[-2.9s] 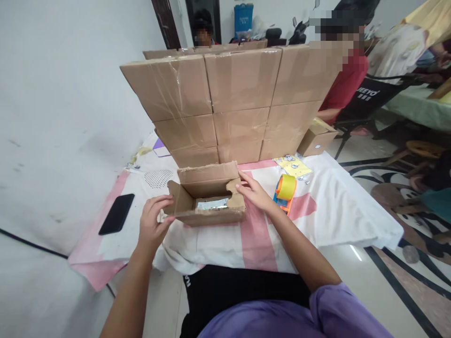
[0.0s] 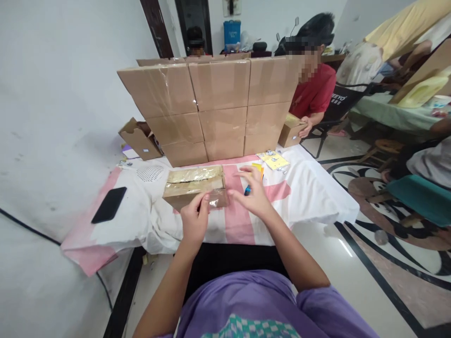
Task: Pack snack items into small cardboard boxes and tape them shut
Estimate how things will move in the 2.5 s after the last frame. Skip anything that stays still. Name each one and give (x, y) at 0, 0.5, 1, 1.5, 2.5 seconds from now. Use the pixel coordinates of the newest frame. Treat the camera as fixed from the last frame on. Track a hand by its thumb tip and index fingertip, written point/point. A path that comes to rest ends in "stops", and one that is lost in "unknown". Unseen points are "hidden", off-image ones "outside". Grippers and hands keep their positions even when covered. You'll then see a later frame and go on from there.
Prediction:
small cartoon sticker: hidden hidden hidden (277, 154) (257, 185)
strip of clear tape: (217, 197) (208, 180) hidden hidden hidden
left hand: (206, 196)/(210, 193) (203, 192)/(200, 183) (201, 199)/(199, 189) (209, 197)/(213, 191) (251, 182)/(251, 188)
right hand: (234, 188)/(239, 177) (206, 175)/(208, 172) (279, 157)/(279, 158) (277, 157)/(275, 159) (263, 187)/(261, 189)

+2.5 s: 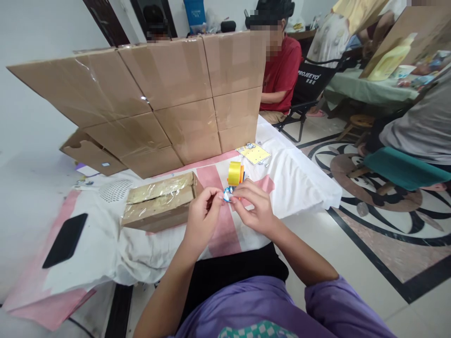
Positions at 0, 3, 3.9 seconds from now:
small cardboard box with old tape: (159, 202) (236, 200) (269, 122)
right hand: (234, 197)/(231, 201) (244, 235)/(266, 180) (266, 142)/(286, 129)

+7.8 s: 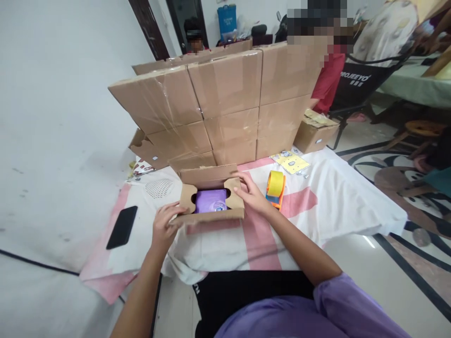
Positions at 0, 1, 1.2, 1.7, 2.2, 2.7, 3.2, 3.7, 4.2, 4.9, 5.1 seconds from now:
orange and blue tape dispenser with yellow roll: (275, 190) (273, 209) (270, 221) (285, 216) (319, 241) (276, 203) stops
small brown cardboard box: (210, 196) (217, 215) (217, 215) (217, 215) (217, 215) (217, 215) (217, 215) (215, 208) (212, 203) (209, 200) (209, 200)
small cartoon sticker: hidden hidden hidden hidden hidden hidden hidden hidden hidden (294, 160) (284, 184)
strip of clear tape: hidden hidden hidden (287, 258) (226, 255) (212, 195) (215, 190) (225, 201) (219, 191) (219, 191) hidden
left hand: (187, 222)/(183, 207) (220, 233)/(222, 239) (249, 252)/(252, 258) (279, 255)/(278, 262) (222, 239)/(223, 242) (206, 191)/(206, 189) (204, 198)/(205, 194) (213, 206)/(214, 189) (217, 217)/(221, 203) (220, 215)/(222, 204) (248, 206)/(247, 204)
right hand: (235, 188)/(230, 179) (270, 202)/(271, 198) (278, 213)/(271, 212) (311, 206)/(301, 219) (345, 207)/(328, 213) (275, 190)/(285, 187) (225, 189)/(226, 190) (225, 191)/(227, 195) (264, 162)/(264, 157) (295, 162)/(294, 165) (289, 179)/(289, 183)

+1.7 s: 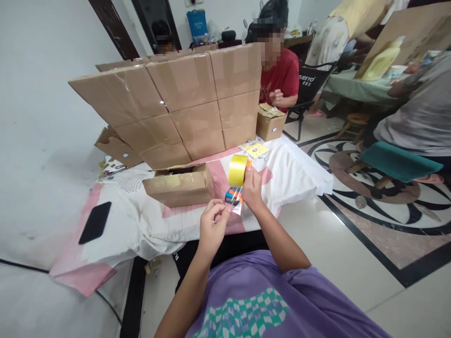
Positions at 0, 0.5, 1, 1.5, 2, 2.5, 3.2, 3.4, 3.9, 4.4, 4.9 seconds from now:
orange and blue tape dispenser with yellow roll: (237, 182) (262, 196) (238, 178) stops
small cartoon sticker: hidden hidden hidden hidden hidden hidden (253, 144) (238, 158) (226, 171) (228, 176) (234, 181)
strip of clear tape: (233, 207) (193, 220) (179, 173) (175, 164) (188, 175) (187, 172) (187, 172) hidden hidden hidden hidden
left hand: (229, 207)/(230, 214) (189, 207)/(191, 211) (172, 170)/(173, 169) (168, 172)/(170, 171) (180, 183)/(181, 170) (185, 193)/(189, 181) (187, 190)/(188, 181) (206, 175)/(206, 174) (223, 172)/(225, 178) (226, 177)/(227, 182) (231, 179)/(230, 186)
right hand: (248, 166)/(245, 180) (269, 163)/(262, 171) (232, 165)/(242, 163) (183, 161)/(185, 163) (183, 163)/(187, 167) (225, 146)/(226, 142) (254, 146)/(253, 149) (240, 154)/(241, 158) (228, 168)/(229, 164) (231, 178)/(228, 179) (235, 182)/(231, 184)

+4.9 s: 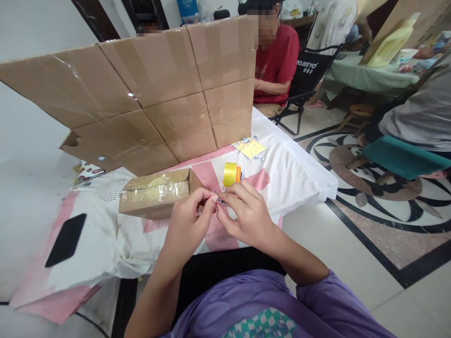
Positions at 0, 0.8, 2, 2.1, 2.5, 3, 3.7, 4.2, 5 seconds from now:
small cartoon sticker: (219, 200) (222, 204) (222, 190) (222, 189) (221, 191) (227, 190) (210, 191) (210, 195) (203, 193)
left hand: (215, 197)/(215, 206) (215, 202)/(216, 211) (216, 191)/(218, 194) (215, 192)/(215, 192) (221, 194)/(222, 196) unknown
right hand: (220, 203)/(216, 203) (225, 203)/(224, 212) (225, 196)/(223, 196) (226, 197)/(223, 197) (227, 198)/(223, 198) (233, 193)/(231, 198) (250, 150)/(251, 152) (233, 159)/(230, 166) (207, 193)/(204, 192)

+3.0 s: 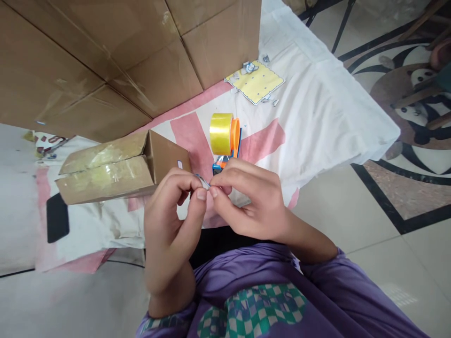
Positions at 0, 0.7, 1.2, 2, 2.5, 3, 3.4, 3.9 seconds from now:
small brown cardboard box: (123, 168) (123, 168) (123, 168) (130, 169) (134, 168) (135, 168) (135, 167) (132, 170)
small cartoon sticker: (203, 182) (180, 175) (172, 191) (182, 169) stops
right hand: (215, 186)/(212, 197) (255, 87)/(258, 90) (212, 107)/(212, 124) (186, 169)/(182, 167) (182, 171)/(178, 169) (181, 175)/(175, 171) (184, 174)/(181, 172) (183, 185)/(176, 163)

